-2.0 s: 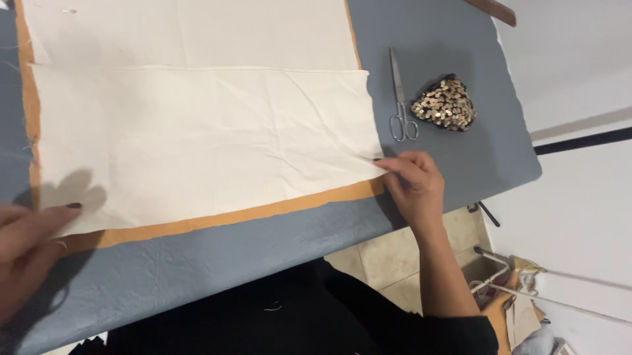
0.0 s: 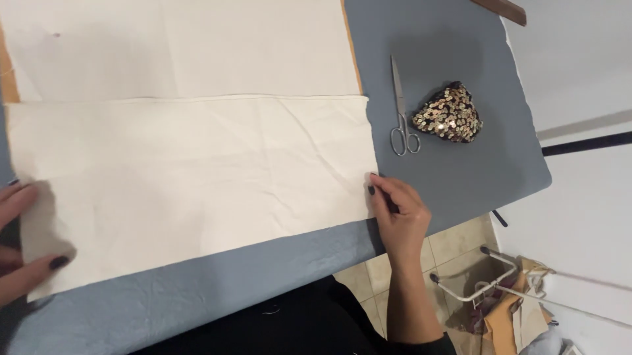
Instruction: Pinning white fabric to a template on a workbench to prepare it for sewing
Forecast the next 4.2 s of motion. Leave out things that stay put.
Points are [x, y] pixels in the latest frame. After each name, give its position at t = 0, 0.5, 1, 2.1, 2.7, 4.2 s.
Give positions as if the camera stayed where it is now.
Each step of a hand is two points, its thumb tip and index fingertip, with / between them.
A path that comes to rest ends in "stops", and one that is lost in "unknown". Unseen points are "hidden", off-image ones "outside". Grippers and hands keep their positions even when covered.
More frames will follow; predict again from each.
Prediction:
hemmed white fabric strip: [207, 177] [208, 175] [203, 162] [227, 179] [226, 178] [208, 164]

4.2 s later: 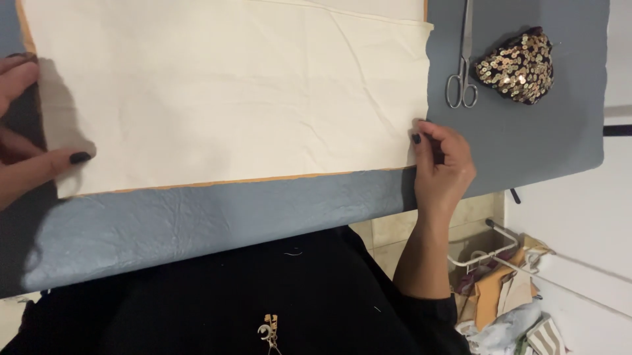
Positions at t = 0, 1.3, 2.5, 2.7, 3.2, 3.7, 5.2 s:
hemmed white fabric strip: [242, 89] [238, 89] [260, 110] [260, 109] [258, 105] [257, 107] [242, 91]
left hand: [76, 158]/[36, 67] [95, 152]/[53, 74] [95, 162]/[43, 68] [94, 161]/[41, 68] [92, 162]/[41, 68] [91, 162]/[39, 67] [165, 64]/outside
right hand: [423, 136]/[423, 125] [420, 131]/[426, 125] [424, 137]/[426, 130] [423, 138]/[427, 129] [424, 138]/[429, 128] [425, 136]/[434, 125] [366, 60]/[397, 0]

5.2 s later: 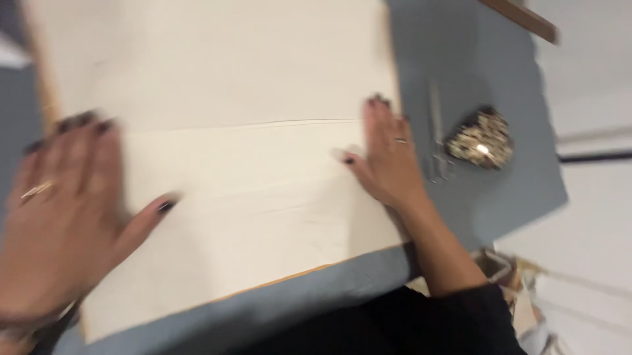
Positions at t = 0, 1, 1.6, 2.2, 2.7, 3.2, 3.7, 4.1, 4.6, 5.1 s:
hemmed white fabric strip: [242, 202] [264, 194] [264, 194] [264, 194] [264, 194] [264, 194] [269, 190] [257, 192] [246, 196] [248, 196]
orange-backed white fabric panel: [232, 108] [232, 108] [232, 108] [232, 108] [232, 108] [232, 108] [257, 105] [249, 104] [238, 105] [239, 102]
metal sewing pin: hidden hidden hidden [300, 117] [102, 120] [108, 122] [103, 132] [104, 168] [92, 177] [104, 173]
right hand: [348, 155]/[367, 107] [372, 141]/[410, 108] [485, 148]/[485, 139] [322, 141]/[312, 104] [135, 121]/[135, 118] [134, 125]/[131, 124] [127, 128]/[125, 129] [111, 159]/[116, 161] [102, 173]/[105, 173] [128, 172]/[122, 167]

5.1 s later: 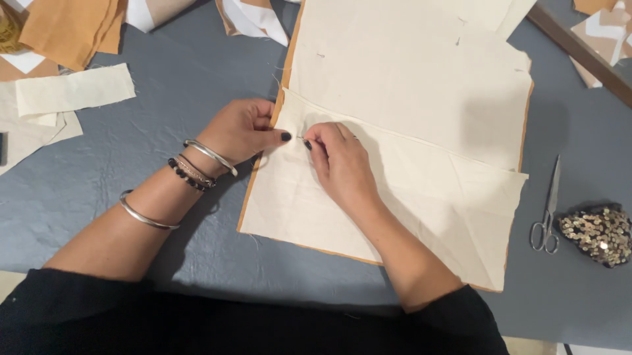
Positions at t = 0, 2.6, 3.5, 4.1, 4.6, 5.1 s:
hemmed white fabric strip: [378, 197] [346, 180] [356, 213] [358, 190] [347, 216] [301, 198]
orange-backed white fabric panel: [398, 123] [380, 112] [377, 145] [379, 145] [368, 168] [345, 144]
metal sewing pin: [299, 138] hidden [266, 147] [267, 132] [252, 123] [238, 114]
left hand: [293, 138]/[293, 127] [226, 228]/[236, 217] [240, 246]/[234, 224] [243, 221]/[231, 196] [226, 227]/[221, 216] [185, 208]/[177, 182]
right hand: [313, 144]/[311, 139] [617, 226]/[623, 221] [602, 250]/[606, 244] unknown

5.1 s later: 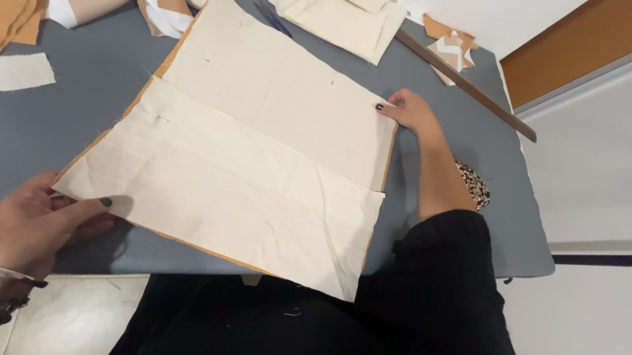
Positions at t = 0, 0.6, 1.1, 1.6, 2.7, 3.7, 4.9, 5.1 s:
hemmed white fabric strip: [232, 192] [272, 183] [213, 133] [215, 141] stops
orange-backed white fabric panel: [267, 138] [327, 156] [282, 143] [282, 147] [287, 146] stops
metal sewing pin: [162, 118] [249, 89] [274, 44] [259, 48] stops
left hand: [106, 202]/[96, 179] [170, 120]/[176, 104] unknown
right hand: [380, 110]/[391, 108] [458, 175]/[475, 189] [367, 251]/[393, 270] [391, 253]/[397, 249] [294, 144]/[290, 139] stops

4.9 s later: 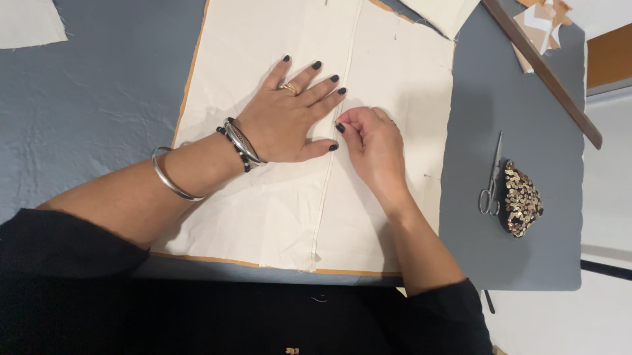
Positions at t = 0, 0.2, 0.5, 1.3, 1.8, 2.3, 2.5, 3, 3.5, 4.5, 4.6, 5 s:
hemmed white fabric strip: [259, 120] [259, 120] [259, 120] [259, 122] [259, 122] [259, 120] [263, 117] [255, 119] [270, 125] [256, 164] [264, 169] [264, 169]
orange-backed white fabric panel: [336, 126] [336, 126] [336, 126] [337, 127] [336, 127] [336, 126] [339, 126] [333, 128] [343, 138] [332, 166] [339, 170] [339, 170]
metal sewing pin: [326, 3] [326, 3] [326, 3] hidden hidden hidden hidden hidden [341, 19] hidden hidden hidden
metal sewing pin: [336, 122] [335, 122] [334, 123] [338, 128] [337, 129] [332, 126] [335, 128] [341, 132] [347, 137] [343, 152] stops
left hand: [333, 145]/[341, 93] [332, 145]/[339, 92] [333, 145]/[340, 92] [326, 138]/[313, 140] [315, 136]/[314, 144] [319, 137]/[313, 147] [324, 140]/[315, 143] [319, 144]/[318, 130] [210, 55]/[180, 6] [174, 176]/[153, 149] [166, 195]/[143, 151] [282, 285]/[304, 258]
right hand: [348, 127]/[340, 123] [350, 128]/[342, 123] [345, 126]/[340, 125] [345, 130]/[345, 126] [343, 129]/[342, 126] [337, 128]/[338, 123] [374, 121]/[387, 101] [430, 128]/[457, 122] [446, 151]/[452, 158] [449, 217]/[475, 191] [439, 230]/[433, 236] [305, 291]/[309, 267]

